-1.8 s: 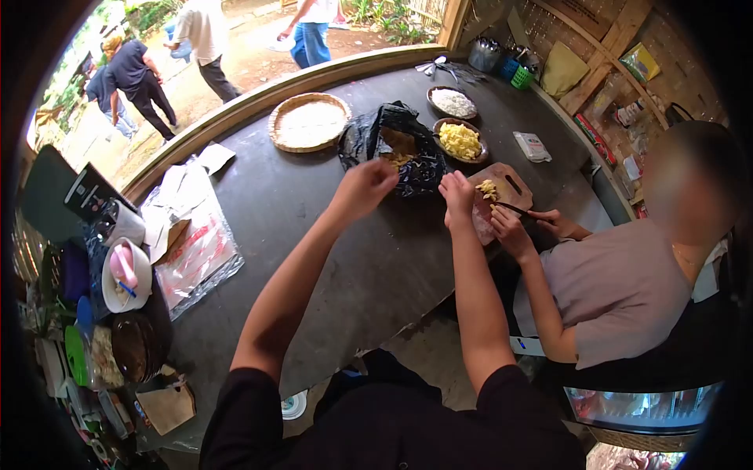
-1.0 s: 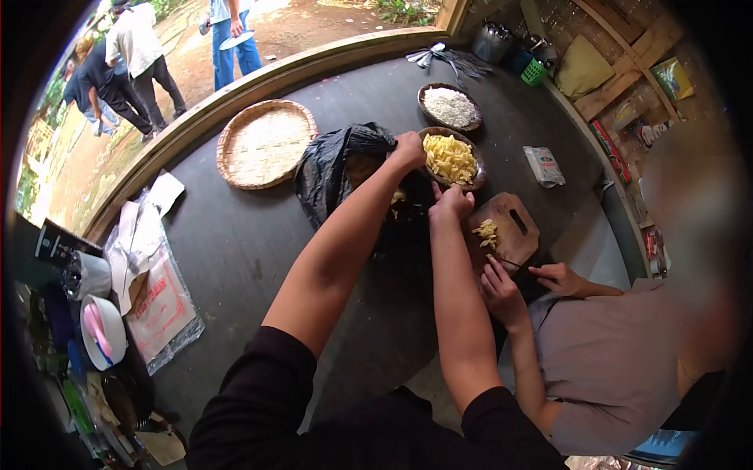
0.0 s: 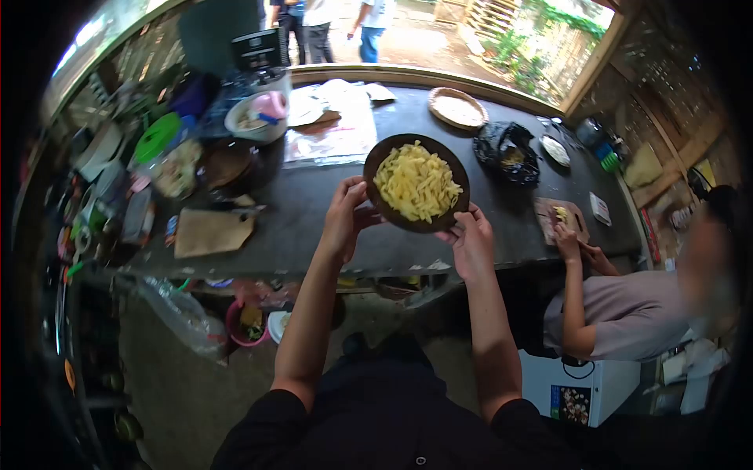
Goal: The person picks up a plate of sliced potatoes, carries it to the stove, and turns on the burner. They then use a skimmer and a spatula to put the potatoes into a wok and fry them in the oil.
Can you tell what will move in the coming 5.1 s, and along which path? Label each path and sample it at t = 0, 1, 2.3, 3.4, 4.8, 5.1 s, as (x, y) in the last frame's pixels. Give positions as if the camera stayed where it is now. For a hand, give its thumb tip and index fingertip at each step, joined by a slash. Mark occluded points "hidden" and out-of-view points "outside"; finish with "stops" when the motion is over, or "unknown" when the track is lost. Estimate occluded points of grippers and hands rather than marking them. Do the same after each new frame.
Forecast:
brown plate of sliced potatoes: (416, 183) outside (70, 364) (72, 264) (62, 259) (62, 259)
left hand: (363, 183)/(370, 180) outside (78, 381)/(76, 375) (72, 277)/(74, 276) (45, 286)/(47, 286) (47, 284)/(49, 284)
right hand: (459, 207)/(461, 197) outside/(198, 450) (77, 351)/(76, 341) (81, 259)/(83, 252) (44, 260)/(43, 259) (47, 268)/(46, 267)

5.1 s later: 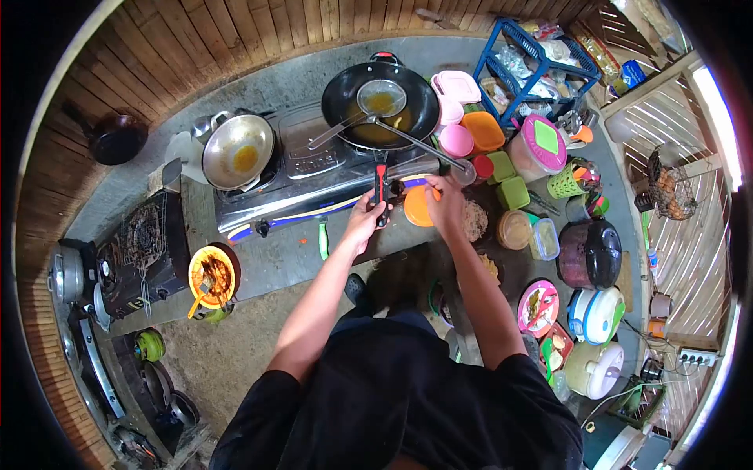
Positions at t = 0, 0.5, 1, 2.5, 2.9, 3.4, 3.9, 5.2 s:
left hand: (384, 199)/(379, 187) (375, 198)/(372, 185) (375, 200)/(368, 186) (372, 200)/(373, 194) (372, 204)/(374, 203) (371, 203)/(374, 203) (371, 203)/(374, 204) (330, 124)/(326, 137)
right hand: (430, 182)/(430, 174) (399, 191)/(405, 188) (399, 192)/(400, 189) (398, 194)/(402, 191) (399, 194)/(401, 191) (398, 194)/(400, 190) (398, 194)/(401, 191) (466, 159)/(459, 141)

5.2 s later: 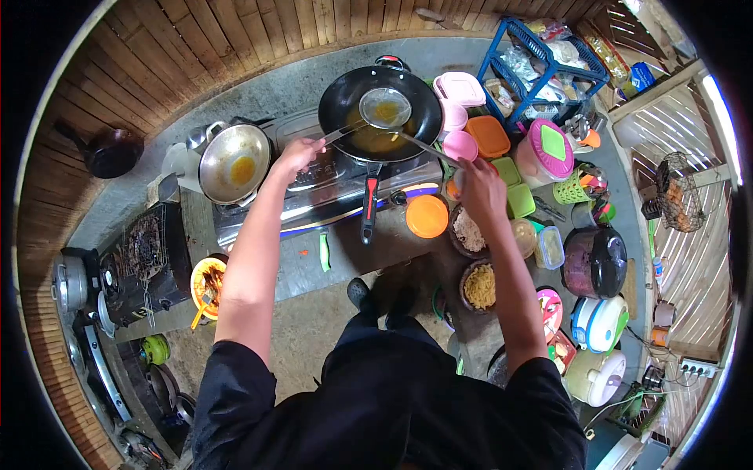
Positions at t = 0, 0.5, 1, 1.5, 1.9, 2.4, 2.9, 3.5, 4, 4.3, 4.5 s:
wire mesh skimmer: (384, 108) (367, 83) (358, 89) (359, 89) (375, 96) (374, 97) (376, 90) (378, 79) (373, 69) (368, 72) (374, 70)
long metal spatula: (425, 146) (436, 139) (433, 137) (437, 133) (422, 112) (420, 117) (423, 114) (436, 107) (444, 103) (435, 114) (437, 112)
left hand: (327, 136)/(323, 149) (314, 145)/(315, 158) (313, 157)/(312, 168) (322, 169)/(320, 181) (325, 172)/(322, 183) (325, 172)/(322, 182) (328, 166)/(325, 177) (333, 163)/(331, 174) (327, 162)/(323, 172) (326, 166)/(323, 178) (328, 166)/(324, 178)
right hand: (470, 175)/(463, 156) (470, 171)/(467, 156) (457, 160)/(459, 155) (463, 176)/(464, 162) (446, 159)/(450, 144) (439, 155)/(441, 134) (452, 153)/(449, 132) (473, 147)/(469, 128) (477, 145)/(476, 127) (470, 153)/(467, 138) (470, 154)/(469, 140)

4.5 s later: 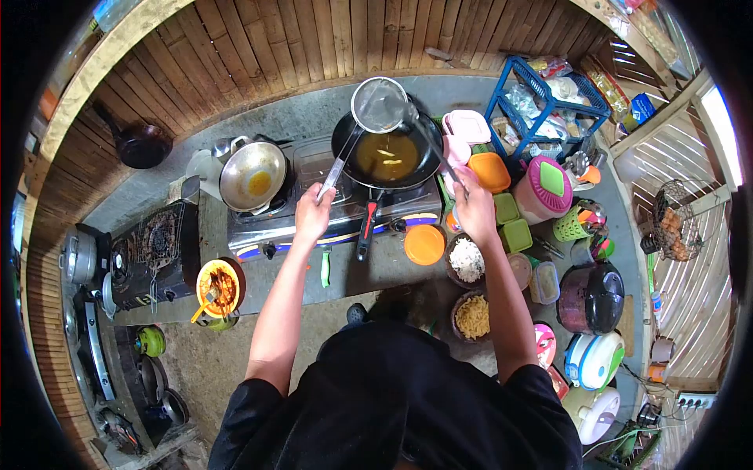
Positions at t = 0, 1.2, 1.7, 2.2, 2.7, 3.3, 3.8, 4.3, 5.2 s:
wire mesh skimmer: (379, 105) (380, 102) (380, 99) (378, 95) (377, 96) (376, 99) (363, 101) (360, 114) (359, 115)
long metal spatula: (433, 145) (434, 134) (430, 140) (438, 130) (444, 124) (436, 142) (421, 153) (431, 165) (420, 167)
left hand: (333, 186)/(329, 197) (316, 182)/(309, 189) (312, 173)/(305, 179) (315, 173)/(308, 179) (313, 173)/(307, 183) (319, 181)/(321, 190) (331, 191)/(336, 192) (324, 192)/(327, 193) (327, 192)/(324, 196)
right hand: (457, 183)/(458, 170) (464, 178)/(465, 162) (462, 180)/(461, 168) (469, 177)/(469, 166) (470, 171)/(471, 155) (460, 176)/(460, 161) (452, 184)/(451, 171) (465, 198)/(464, 185) (442, 188)/(442, 176)

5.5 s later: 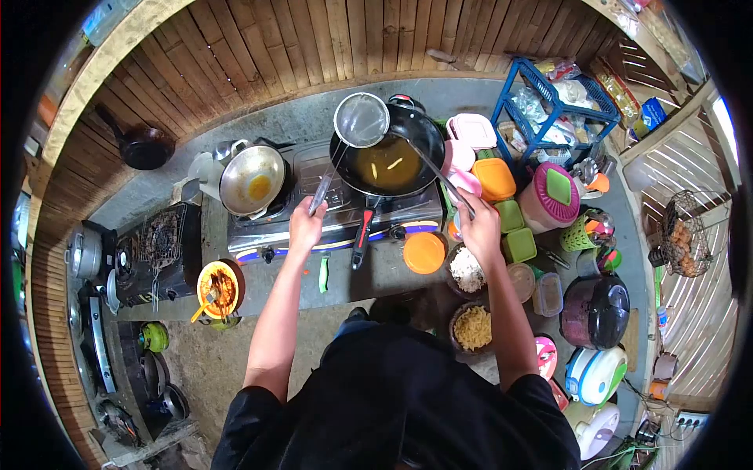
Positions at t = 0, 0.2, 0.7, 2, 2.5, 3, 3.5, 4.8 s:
wire mesh skimmer: (361, 120) (374, 122) (373, 123) (375, 121) (374, 146) (378, 146) (386, 142) (369, 166)
long metal spatula: (433, 167) (428, 179) (425, 184) (447, 171) (445, 183) (432, 180) (428, 177) (410, 203)
left hand: (324, 200)/(319, 200) (334, 201)/(327, 202) (334, 199)/(328, 201) (318, 194)/(321, 198) (331, 204)/(321, 212) (337, 198)/(324, 200) (341, 200)/(327, 195) (350, 247)/(342, 232)
right hand: (461, 201)/(461, 186) (453, 209)/(451, 192) (454, 212)/(451, 195) (474, 209)/(475, 198) (465, 215)/(467, 202) (446, 206)/(449, 189) (440, 207)/(448, 187) (397, 238)/(399, 231)

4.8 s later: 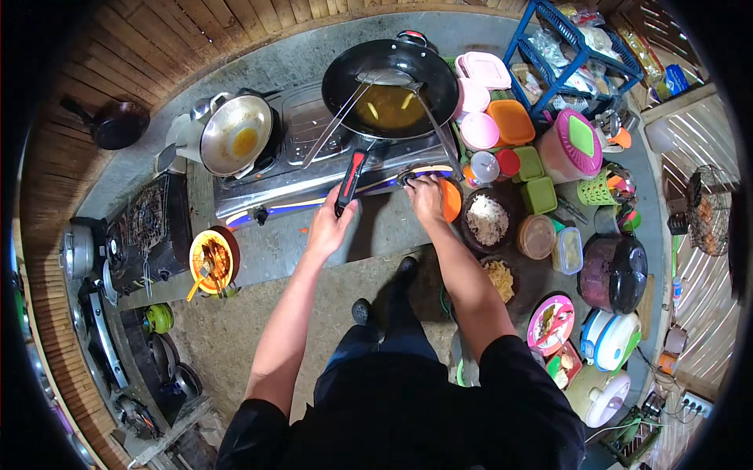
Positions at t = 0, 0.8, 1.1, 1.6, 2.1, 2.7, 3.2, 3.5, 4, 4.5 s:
black wok with red and black handle: (389, 89) (390, 93) (390, 91) (390, 70) (387, 85) (386, 94) stops
left hand: (355, 200)/(344, 182) (372, 179)/(362, 177) (369, 180)/(365, 171) (362, 167)/(358, 157) (363, 182)/(358, 175) (360, 189)/(353, 187) (362, 188)/(353, 185) (362, 189)/(353, 186) (338, 207)/(336, 195) (351, 304)/(354, 295)
right hand: (407, 185)/(409, 178) (405, 186)/(410, 176) (405, 187)/(409, 178) (406, 186)/(410, 179) (407, 185)/(411, 179) (406, 186)/(411, 179) (408, 188)/(411, 179) (406, 190)/(411, 178) (417, 246)/(424, 237) (465, 325)/(469, 319)

